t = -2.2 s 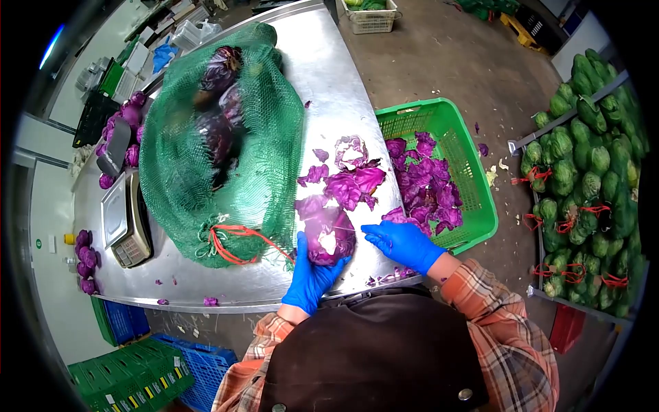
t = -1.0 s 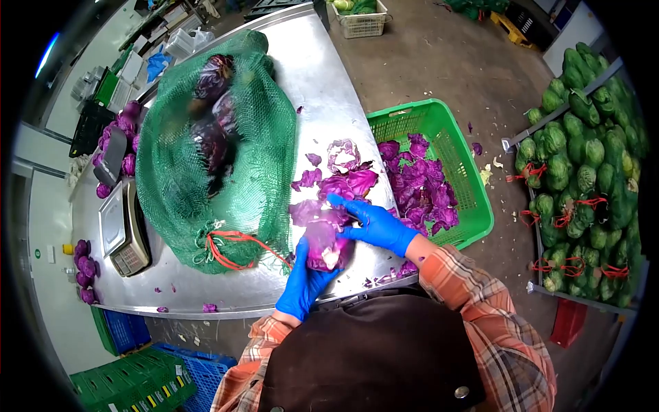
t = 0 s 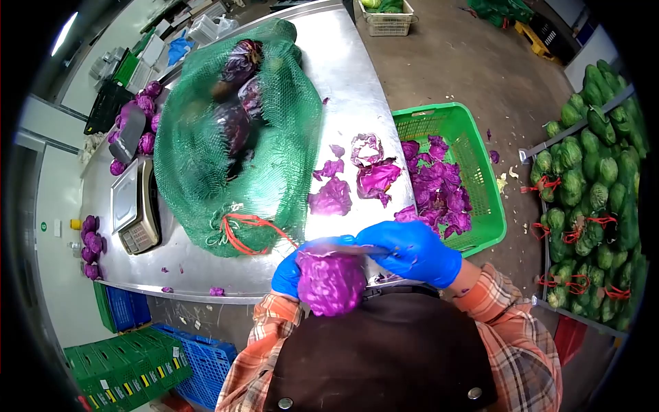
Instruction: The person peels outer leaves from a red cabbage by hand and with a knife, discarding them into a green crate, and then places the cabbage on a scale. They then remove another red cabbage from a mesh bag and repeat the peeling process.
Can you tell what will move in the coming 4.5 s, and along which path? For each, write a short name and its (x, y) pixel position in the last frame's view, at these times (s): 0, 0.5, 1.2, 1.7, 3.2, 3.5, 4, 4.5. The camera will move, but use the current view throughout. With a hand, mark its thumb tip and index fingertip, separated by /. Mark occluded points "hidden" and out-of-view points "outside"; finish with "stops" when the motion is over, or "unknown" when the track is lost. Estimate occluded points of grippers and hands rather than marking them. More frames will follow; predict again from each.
red cabbage: (331, 281) (350, 276) (355, 268) (358, 267) (342, 257) (321, 295) (251, 293) (181, 265)
curved knife with wooden handle: (355, 249) (375, 236) (397, 220) hidden (386, 220) (328, 255) (227, 273) (165, 244)
left hand: (325, 243)/(343, 237) (338, 260)/(376, 234) (354, 283)/(361, 232) (358, 263)/(355, 225) (303, 241)/(346, 228) (295, 291)/(325, 269) (201, 293)/(232, 275) (146, 269)/(161, 254)
right hand: (369, 256)/(360, 239) (393, 250)/(396, 191) (389, 250)/(385, 248) (368, 275)/(361, 232) (379, 231)/(358, 221) (335, 277)/(304, 256) (216, 278)/(222, 276) (159, 249)/(167, 248)

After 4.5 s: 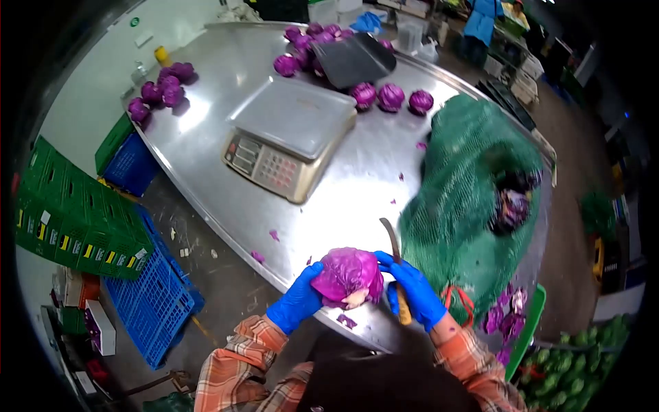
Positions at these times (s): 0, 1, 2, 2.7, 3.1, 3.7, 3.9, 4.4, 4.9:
red cabbage: (347, 277) (295, 125) (224, 129) (201, 110) (201, 110) (201, 110) (201, 110) hidden hidden
red cabbage: (478, 201) (478, 201) (478, 201) (478, 201) (478, 201) (477, 206) (486, 217) (483, 349) (467, 360)
curved knife with wooden handle: (397, 268) (408, 307) (368, 269) (374, 288) (490, 320) (482, 239) (500, 246) (506, 358) (514, 304)
green mesh bag: (474, 206) (474, 206) (474, 206) (474, 206) (471, 216) (458, 208) stops
purple cabbage leaf: (494, 318) (494, 318) (494, 318) (494, 318) (494, 318) (494, 318) (494, 318) (494, 318) (516, 308)
left hand: (319, 257)/(343, 251) (341, 266)/(324, 245) (205, 138)/(225, 123) (246, 108)/(279, 94) (490, 275)/(487, 275) (492, 184)/(473, 175) (495, 204)/(478, 182) (484, 351)/(491, 321) (479, 371)/(471, 335)
right hand: (392, 269)/(378, 264) (407, 310)/(391, 311) (360, 278)/(352, 278) (367, 294)/(357, 291) (487, 318)/(477, 309) (488, 225)/(483, 219) (498, 241)/(496, 233) (501, 359)/(501, 345) (515, 302)/(517, 290)

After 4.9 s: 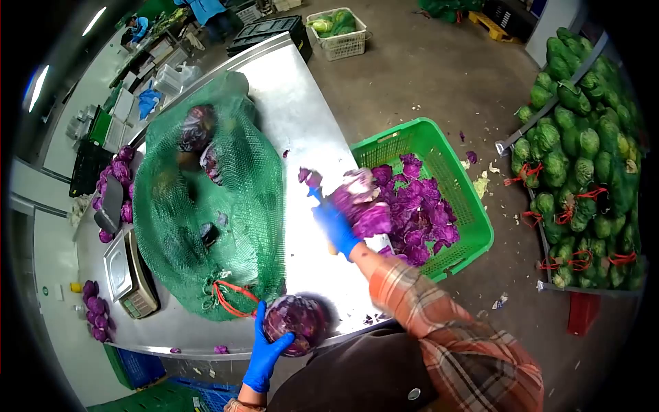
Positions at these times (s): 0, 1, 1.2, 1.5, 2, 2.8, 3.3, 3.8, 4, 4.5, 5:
red cabbage: (295, 323) (325, 291) (324, 293) (331, 289) (334, 281) (317, 303) (327, 279) (318, 282) (312, 287) (322, 279) (306, 268)
curved knife with wooden handle: (322, 211) (357, 276) (358, 277) (367, 282) (366, 280) (331, 271) (361, 229) (356, 286) (398, 277) (365, 281) (391, 257)
left hand: (293, 336)/(263, 304) (326, 309)/(285, 275) (325, 308)/(287, 274) (335, 301)/(292, 270) (342, 292)/(299, 261) (303, 313)/(283, 287) (321, 286)/(297, 255) (296, 288)/(286, 260) (290, 294)/(278, 267) (314, 274)/(298, 256) (291, 253)/(283, 228)
right hand: (313, 213)/(312, 196) (363, 293)/(359, 273) (364, 294)/(362, 278) (374, 296)/(372, 284) (374, 289)/(377, 281) (344, 293)/(337, 273) (352, 248)/(355, 248) (374, 294)/(370, 288) (405, 285)/(405, 279) (379, 289)/(374, 282) (402, 270)/(403, 267)

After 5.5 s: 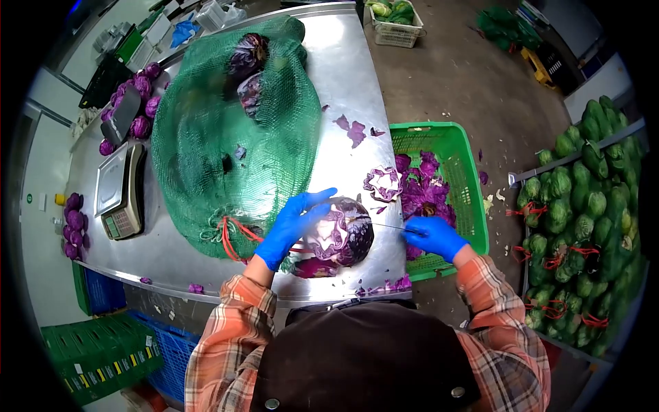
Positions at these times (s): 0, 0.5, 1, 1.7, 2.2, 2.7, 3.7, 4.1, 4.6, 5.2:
red cabbage: (338, 232) (350, 215) (346, 220) (355, 222) (377, 229) (364, 237) hidden hidden (352, 238) (358, 248)
curved knife with wooden handle: (396, 229) (420, 238) (381, 207) (412, 229) (387, 189) (410, 192) hidden hidden hidden (395, 227)
large purple cabbage leaf: hidden hidden hidden hidden hidden hidden hidden hidden (353, 183) (306, 208)
left hand: (327, 210)/(331, 193) (330, 197)/(331, 181) (330, 215)/(314, 192) (348, 218)/(327, 188) (387, 234)/(352, 192) (364, 242)/(341, 204) unknown
right hand: (405, 238)/(403, 233) (422, 244)/(419, 237) (381, 217)/(375, 204) (415, 247)/(413, 241) (390, 202)/(386, 190) (402, 198)/(404, 189) unknown

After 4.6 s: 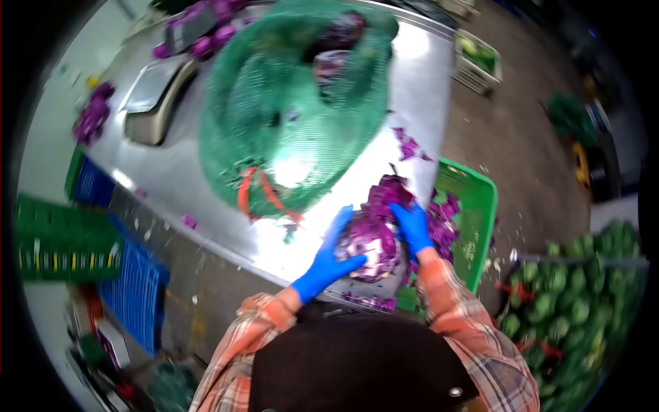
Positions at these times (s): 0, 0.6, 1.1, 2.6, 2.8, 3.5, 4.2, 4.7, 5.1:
red cabbage: (369, 245) (371, 256) (367, 255) (357, 242) stops
curved knife with wooden handle: hidden (410, 253) (407, 229) (408, 248) (407, 243) (405, 246) (405, 252) (400, 236) (404, 234)
large purple cabbage leaf: (390, 195) (338, 196) stops
left hand: (366, 258)/(347, 213) (370, 266)/(370, 220) (365, 273)/(370, 225) (347, 250)/(337, 221) (348, 248)/(340, 219) (349, 251)/(336, 219) (346, 255)/(334, 222) (342, 254)/(340, 222) (341, 260)/(337, 226)
right hand: (394, 205)/(397, 193) (405, 266)/(409, 248) (405, 230)/(399, 237) (387, 254)/(390, 254) (386, 249)/(391, 247) (385, 245)/(397, 235) (382, 256)/(396, 244) (390, 236)/(387, 240) (391, 237)/(393, 240)

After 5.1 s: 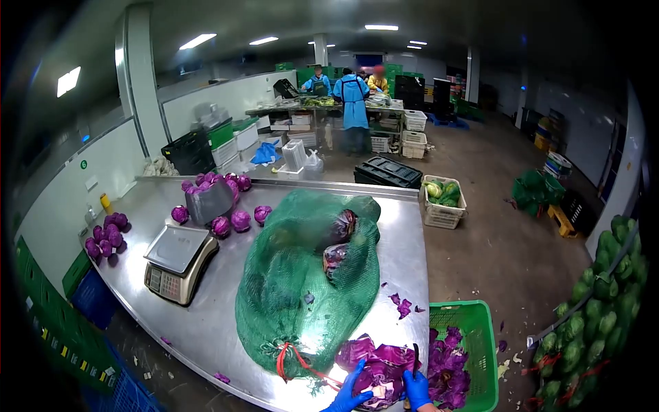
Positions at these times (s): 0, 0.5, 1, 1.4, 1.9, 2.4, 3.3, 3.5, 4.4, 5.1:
red cabbage: (379, 381) (379, 385) (397, 378) (396, 372) (389, 374) (382, 389) (381, 387) (371, 387) (394, 362) (403, 361)
curved knife with wooden handle: (415, 367) (417, 375) (414, 366) (411, 357) (417, 348) hidden hidden hidden (421, 362) (420, 351)
large purple cabbage leaf: hidden hidden (403, 353) (403, 353) (403, 351) (405, 357) (413, 359) (418, 360) hidden hidden
left hand: (370, 394)/(360, 373) (373, 394)/(361, 367) (399, 379)/(380, 352) (403, 370)/(381, 351) (388, 375)/(374, 352) (377, 402)/(371, 363) (381, 390)/(367, 364) (360, 378)/(356, 365) (391, 373)/(382, 345) (410, 372)/(407, 337)
right hand: (405, 372)/(407, 374) (412, 373)/(410, 378) (416, 378)/(426, 358) (411, 366)/(414, 351) (407, 356)/(413, 351) (408, 369)/(418, 350) (398, 361)/(397, 362) (387, 385)/(395, 365) (418, 365)/(420, 352) (417, 355)/(417, 354)

